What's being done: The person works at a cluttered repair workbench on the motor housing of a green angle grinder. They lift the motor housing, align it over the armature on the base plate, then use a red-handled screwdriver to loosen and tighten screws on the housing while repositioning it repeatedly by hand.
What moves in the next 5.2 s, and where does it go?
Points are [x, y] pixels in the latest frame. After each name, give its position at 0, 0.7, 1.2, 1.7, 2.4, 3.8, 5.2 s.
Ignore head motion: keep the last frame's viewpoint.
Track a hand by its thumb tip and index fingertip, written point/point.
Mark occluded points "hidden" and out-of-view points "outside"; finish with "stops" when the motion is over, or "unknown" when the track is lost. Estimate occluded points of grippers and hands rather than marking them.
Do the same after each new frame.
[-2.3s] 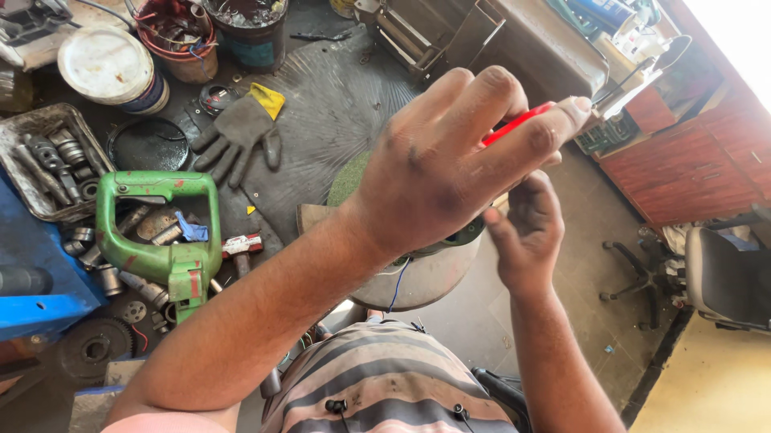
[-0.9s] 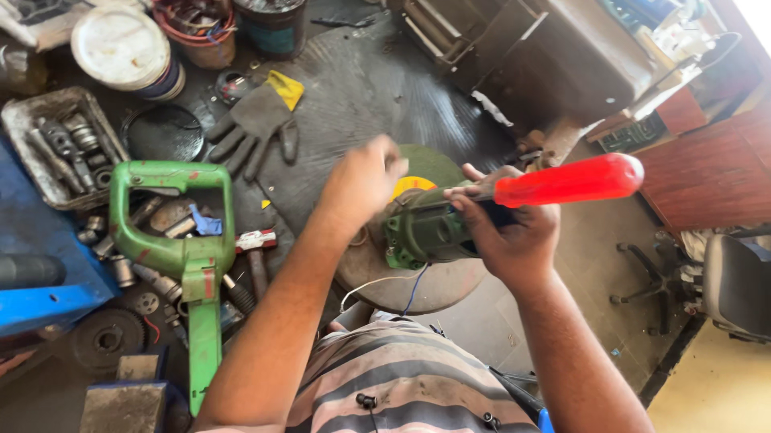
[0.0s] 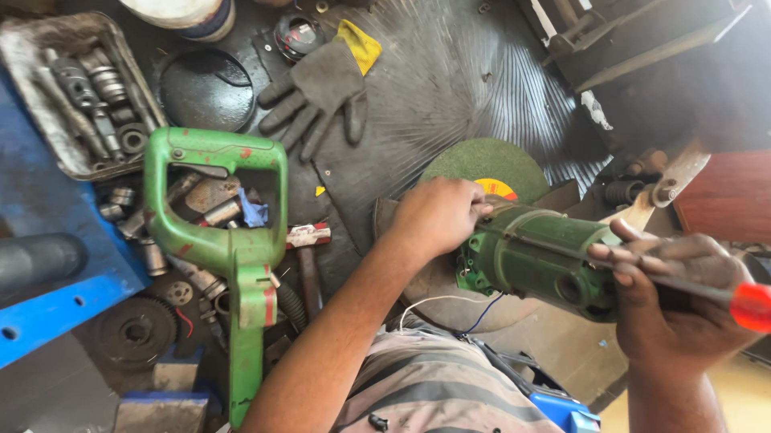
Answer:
red-handled screwdriver: [729, 301] [694, 318] [727, 301] [703, 228] [721, 234] [731, 241] [720, 252]
green motor housing: [548, 259] [547, 233] [560, 267] [573, 302] [584, 300] [586, 303] [596, 311]
left hand: [485, 201]/[478, 202] [485, 152]/[482, 149] [720, 332]/[727, 287] [710, 292]/[719, 264] [685, 278]/[696, 260] [716, 310]/[741, 265] [667, 276]/[712, 263]
right hand: [632, 265]/[655, 272] [624, 296]/[636, 277] [603, 261]/[626, 242] [606, 259]/[617, 231] [604, 256]/[621, 238] [604, 256]/[611, 238] [609, 262]/[616, 249]

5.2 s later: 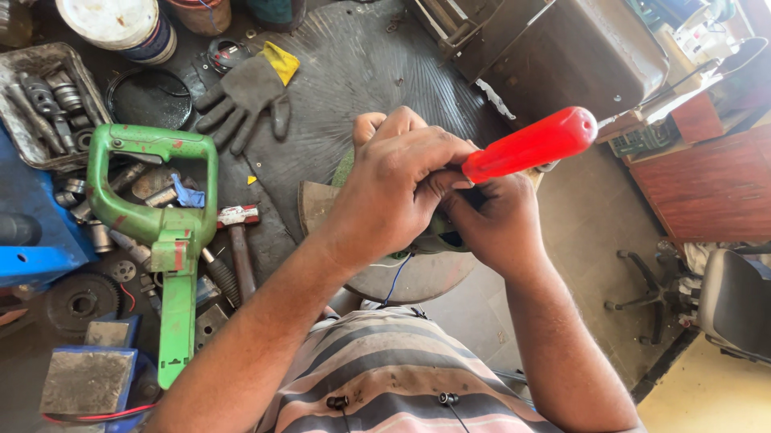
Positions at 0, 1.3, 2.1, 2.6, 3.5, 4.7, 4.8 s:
red-handled screwdriver: [496, 159] [507, 177] hidden hidden [449, 296] [441, 286] [444, 284]
green motor housing: [438, 233] hidden [498, 198] [501, 199] [476, 209] stops
left hand: [455, 180]/[469, 158] [587, 162]/[553, 187] [608, 175]/[558, 185] [598, 159]/[532, 189] [469, 311]/[471, 236] [456, 295]/[442, 233] [455, 295]/[446, 237]
right hand: [438, 188]/[439, 176] [504, 188]/[493, 175] [545, 183]/[542, 178] [539, 196]/[543, 170] [488, 259]/[494, 191] [494, 253]/[483, 184] [495, 253]/[483, 184]

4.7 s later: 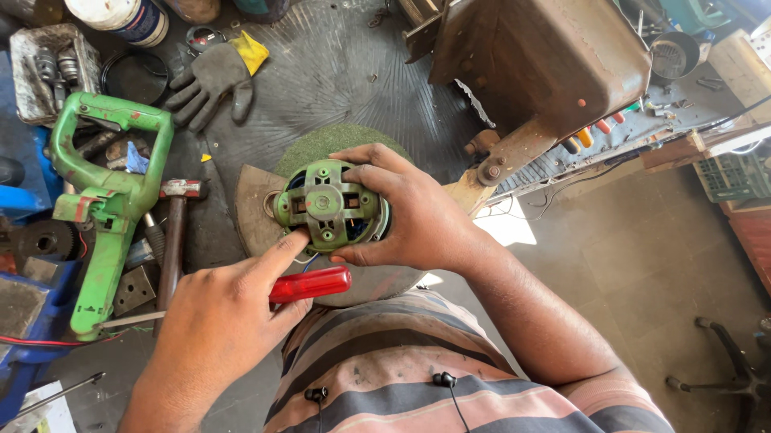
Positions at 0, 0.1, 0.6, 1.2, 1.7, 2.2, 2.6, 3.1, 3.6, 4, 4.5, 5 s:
red-handled screwdriver: [287, 287] [286, 286] [158, 324] [171, 297] [165, 296] [181, 273] [214, 255] [221, 243] [162, 262] [164, 324] [163, 290] [112, 309]
green motor housing: [326, 204] [327, 204] [327, 205] [328, 203] [328, 203] [323, 218] [328, 177] [314, 178] [327, 241] [328, 229] [329, 215] [330, 202]
left hand: [309, 302]/[303, 231] [303, 302]/[301, 234] [212, 317]/[188, 278] [228, 297]/[199, 264] [225, 291]/[187, 261] [153, 303]/[150, 238] [4, 348]/[185, 228] [207, 276]/[205, 171] [6, 299]/[143, 217] [153, 316]/[186, 230] [170, 282]/[177, 222] [131, 284]/[116, 222]
right hand: [340, 262]/[337, 179] [341, 261]/[338, 179] [339, 260]/[340, 180] [340, 262]/[338, 183] [340, 261]/[340, 181] [320, 285]/[314, 199] [283, 259]/[281, 235] [274, 259]/[266, 238] [283, 266]/[261, 229] [290, 270]/[269, 240] [285, 269]/[258, 237] [432, 248]/[443, 195]

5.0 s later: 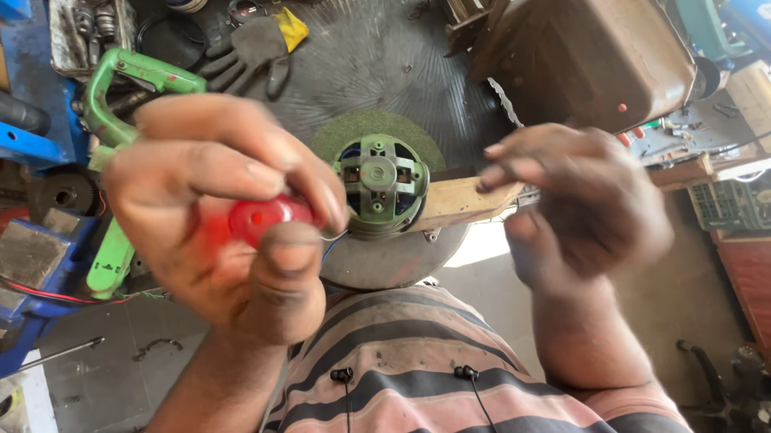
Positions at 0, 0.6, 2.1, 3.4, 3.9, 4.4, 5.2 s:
red-handled screwdriver: [267, 219] [251, 217] [241, 228] [243, 219] [280, 218] [284, 249] hidden
left hand: [309, 189]/[263, 142] [365, 233]/[308, 168] [347, 231]/[297, 195] [316, 221]/[320, 196] [327, 224]/[325, 203] [329, 237]/[307, 202] [242, 179]/[308, 224]
right hand: [519, 213]/[529, 165] [456, 142]/[462, 128] [449, 156]/[456, 140] [326, 270]/[313, 188] [319, 272]/[295, 173] [326, 259]/[330, 205] [451, 184]/[475, 157]

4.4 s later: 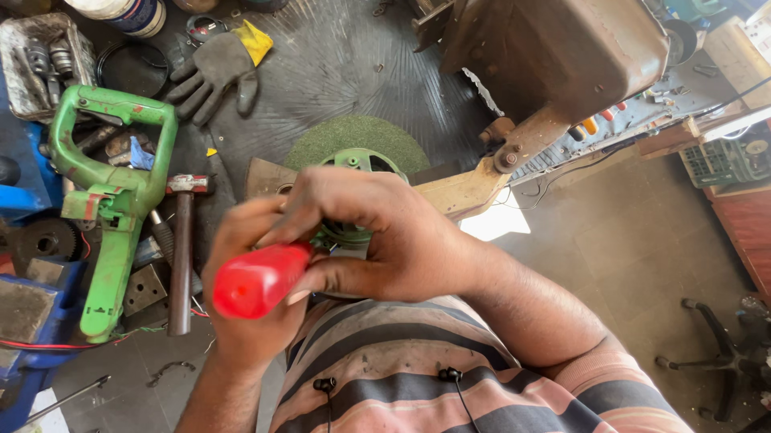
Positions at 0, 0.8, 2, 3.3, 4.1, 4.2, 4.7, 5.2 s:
red-handled screwdriver: [271, 274] hidden hidden hidden [267, 138] stops
left hand: [311, 261]/[282, 230] [148, 283]/[259, 288] [317, 236]/[314, 193] [219, 124]/[190, 73] [234, 172]/[231, 155] [236, 184]/[234, 170] [264, 191]/[261, 164] [276, 194]/[283, 158]
right hand: [305, 293]/[301, 237] [431, 189]/[452, 159] [400, 223]/[407, 184] [413, 211]/[420, 173] [417, 185]/[417, 173] [416, 183]/[419, 167] [419, 167]/[427, 154] [417, 164]/[430, 157]

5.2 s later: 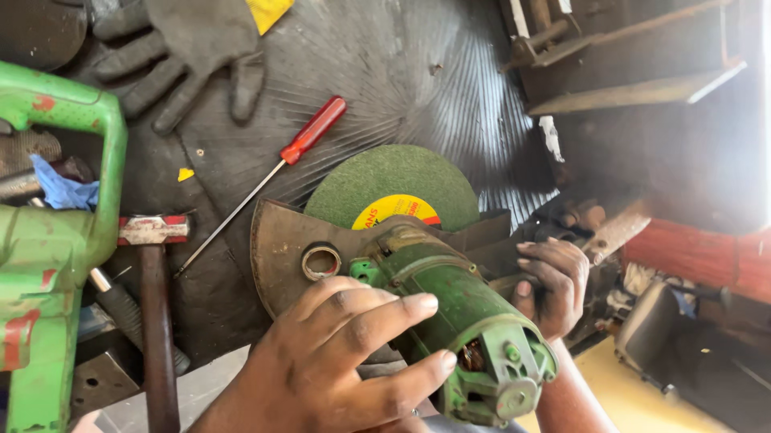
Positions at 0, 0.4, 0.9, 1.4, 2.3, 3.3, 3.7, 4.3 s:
green motor housing: [472, 331] [472, 331] [472, 331] [483, 362] [446, 348] [453, 352] [457, 353] [482, 364]
left hand: [425, 405]/[441, 360] outside/[500, 404] outside/[387, 367] outside/[453, 409] outside/[396, 403] outside/[397, 398] outside/[395, 403] outside/[407, 391]
right hand: [522, 278]/[529, 261] [540, 294]/[548, 269] [561, 319]/[551, 271] outside/[545, 356] [525, 427]/[515, 342] [520, 427]/[521, 348] [522, 426]/[519, 346] [515, 425]/[521, 347]

